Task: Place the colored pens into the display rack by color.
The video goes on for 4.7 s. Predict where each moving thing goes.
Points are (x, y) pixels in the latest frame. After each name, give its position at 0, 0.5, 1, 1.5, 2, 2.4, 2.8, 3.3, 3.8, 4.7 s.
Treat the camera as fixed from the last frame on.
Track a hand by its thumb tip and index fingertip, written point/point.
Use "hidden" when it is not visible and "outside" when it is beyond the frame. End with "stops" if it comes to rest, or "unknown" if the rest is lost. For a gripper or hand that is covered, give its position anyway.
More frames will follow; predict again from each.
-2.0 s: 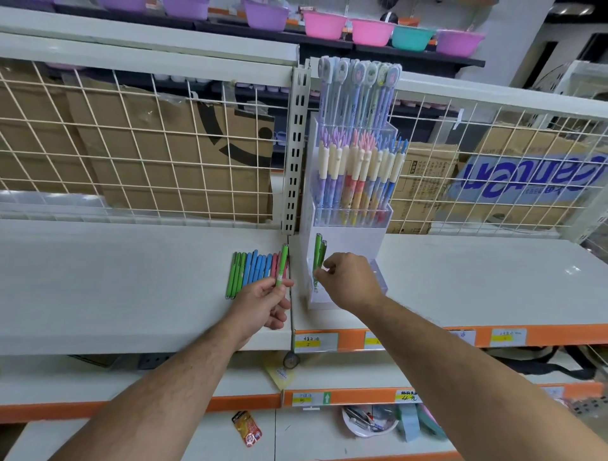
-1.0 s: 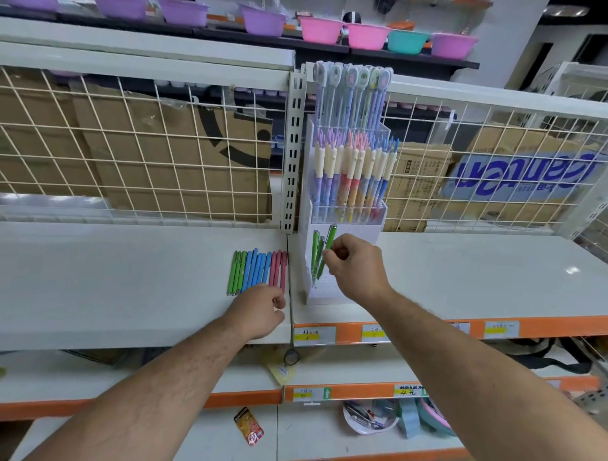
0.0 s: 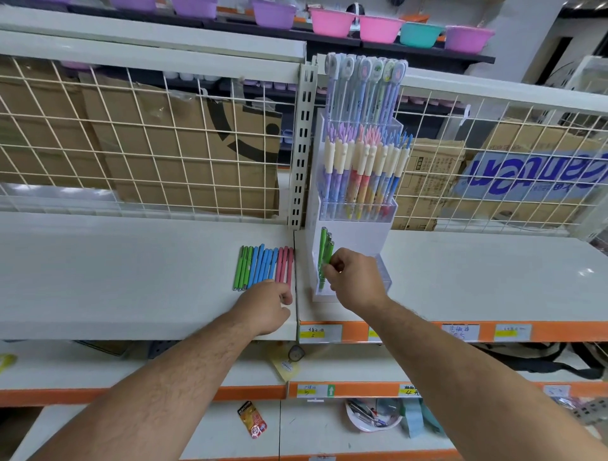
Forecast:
green pen: (248, 267) (248, 267) (248, 267) (248, 267) (241, 254) (235, 254) (261, 257) (289, 278) (362, 268) (338, 246)
green pen: (243, 268) (243, 268) (243, 268) (243, 268) (232, 250) (224, 249) (246, 258) (274, 288) (318, 283) (322, 277)
green pen: (238, 268) (238, 268) (238, 268) (238, 268) (223, 244) (215, 245) (232, 257) (260, 291) (325, 289) (331, 282)
left hand: (287, 306)/(292, 297) (288, 307)/(291, 300) (244, 267)/(236, 267) (238, 278)/(233, 268) (227, 278)/(224, 272) (223, 284)/(222, 273) (257, 275)/(259, 282) (287, 297)/(287, 296) (302, 281)/(303, 282) (297, 283)/(299, 285)
right hand: (329, 264)/(332, 271) (317, 288)/(323, 295) (275, 300)/(279, 298) (274, 295)/(278, 298) (272, 299)/(275, 301) (272, 299)/(274, 300) (278, 271)/(274, 278) (291, 280)/(296, 285) (356, 265)/(360, 270) (333, 241)/(337, 247)

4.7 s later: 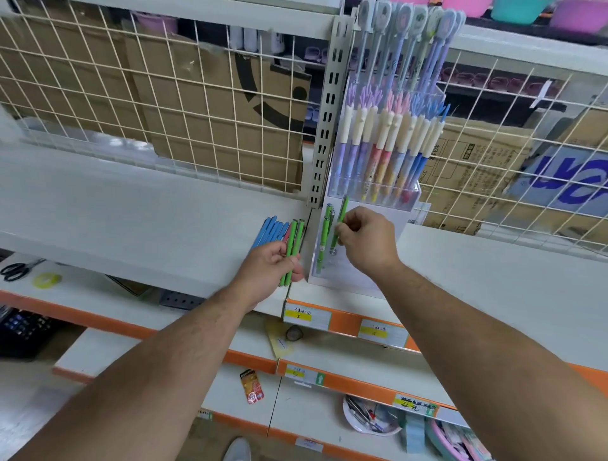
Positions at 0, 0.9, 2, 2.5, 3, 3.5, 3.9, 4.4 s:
green pen: (295, 250) (295, 251) (295, 252) (295, 249) (316, 260) (343, 224) (336, 238) (334, 241)
green pen: (288, 252) (287, 253) (288, 253) (289, 251) (302, 263) (281, 257) stops
left hand: (293, 259)/(295, 262) (292, 260)/(296, 261) (293, 261)/(295, 262) (296, 259)/(301, 257) (307, 272)/(313, 271) (288, 263)/(291, 261) stops
right hand: (340, 222)/(343, 229) (338, 232)/(339, 238) (340, 233)/(342, 238) (334, 248)/(336, 253) (317, 255)/(324, 260) (346, 218)/(348, 225) (339, 235)/(341, 241) (344, 243)/(343, 246)

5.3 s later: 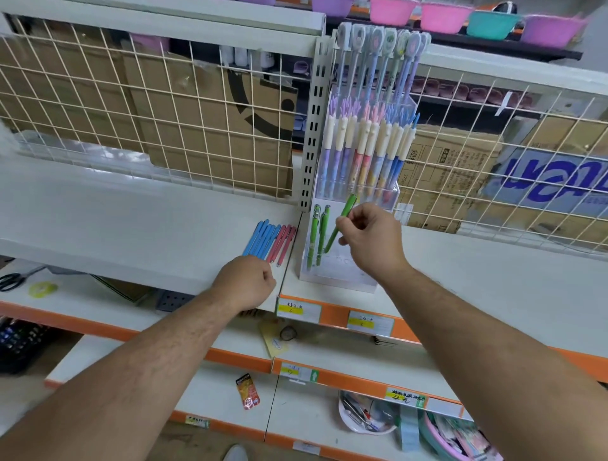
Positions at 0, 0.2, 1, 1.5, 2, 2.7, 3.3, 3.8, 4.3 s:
green pen: (339, 224) (329, 229) (324, 244) stops
blue pen: (253, 240) (253, 240) (253, 240) (253, 240) (253, 240) (255, 224) (250, 226) (243, 220) (269, 279)
blue pen: (259, 239) (259, 239) (259, 239) (259, 239) (259, 239) (260, 228) (255, 227) (247, 223) (281, 273)
blue pen: (263, 241) (263, 241) (263, 241) (263, 241) (263, 241) (261, 236) (255, 228) (249, 223) (288, 258)
left hand: (268, 276)/(269, 287) (269, 275)/(268, 286) (267, 274)/(269, 285) (263, 269)/(261, 280) (259, 244)/(240, 242) (242, 249)/(241, 240) (238, 248)/(233, 242) (232, 244)/(233, 241) (277, 286)/(284, 278)
right hand: (341, 217)/(346, 226) (332, 223)/(336, 231) (326, 245)/(328, 245) (303, 280)/(303, 286) (277, 277)/(275, 280) (275, 281)/(278, 286) (273, 281)/(276, 287) (274, 283)/(277, 288) (279, 260)/(283, 267)

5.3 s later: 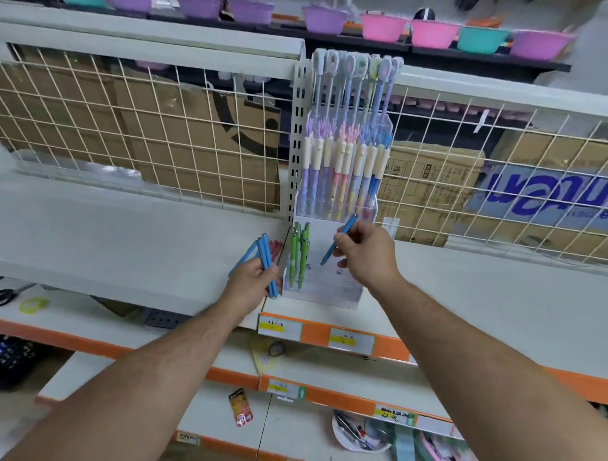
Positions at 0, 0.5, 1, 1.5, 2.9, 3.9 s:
blue pen: (338, 240) (316, 242) (313, 248) (311, 250) (311, 250) (309, 243)
right hand: (340, 234)/(339, 236) (316, 237)/(320, 243) (314, 245)/(317, 250) (316, 247)/(314, 250) (312, 245)/(318, 248) (318, 262)/(322, 266)

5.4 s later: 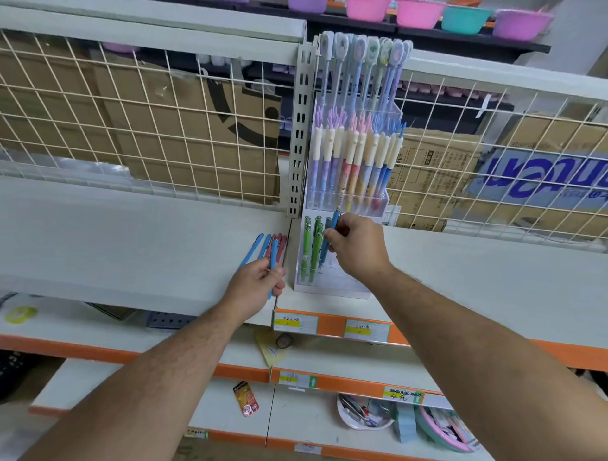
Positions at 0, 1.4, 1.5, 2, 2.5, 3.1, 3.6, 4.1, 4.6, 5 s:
blue pen: (274, 263) (280, 263) (294, 270) (345, 243) (331, 244) (327, 257) stops
left hand: (278, 266)/(282, 272) (283, 271)/(288, 277) (296, 280)/(299, 288) (274, 290)/(279, 291) (267, 290)/(273, 292) (269, 289)/(273, 289) (259, 278)/(260, 288) (256, 259)/(242, 257) (239, 265)/(236, 260) (244, 272)/(249, 276)
right hand: (328, 226)/(331, 232) (322, 260)/(327, 266) (309, 274)/(314, 276) (347, 227)/(349, 232) (328, 228)/(337, 234) (323, 249)/(332, 255) (299, 293)/(305, 300) (296, 293)/(297, 301) stops

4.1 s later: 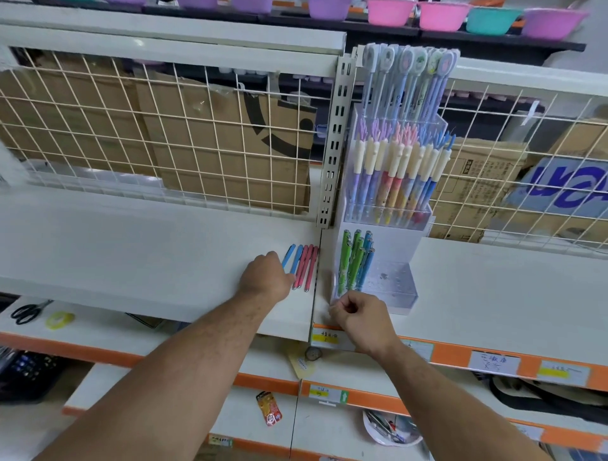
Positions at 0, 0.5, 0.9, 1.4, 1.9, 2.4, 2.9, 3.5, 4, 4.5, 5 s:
blue pen: (287, 258) (283, 255) (289, 260) (339, 286) (331, 273) (330, 277) (332, 277) (334, 278) (377, 292) (404, 259) (380, 273)
blue pen: (295, 261) (289, 256) (295, 257) (347, 277) (407, 259) (385, 247) (378, 258) (376, 264) (382, 265) stops
left hand: (290, 272)/(276, 270) (273, 277)/(270, 272) (280, 286)/(285, 289) (328, 311)/(329, 309) (328, 295)/(325, 291) (329, 298)/(326, 294) (331, 299)/(327, 295) (331, 299)/(330, 295) (362, 318)/(366, 312) (316, 313)/(318, 317) (317, 312)/(318, 316)
right hand: (333, 308)/(336, 317) (335, 307)/(338, 318) (334, 303)/(338, 314) (339, 289)/(345, 297) (407, 251)/(413, 261) (383, 240)/(388, 245) (375, 256)/(381, 261) (373, 264)/(376, 265) (364, 306)/(374, 306) (395, 254)/(398, 261) (372, 270)/(379, 276)

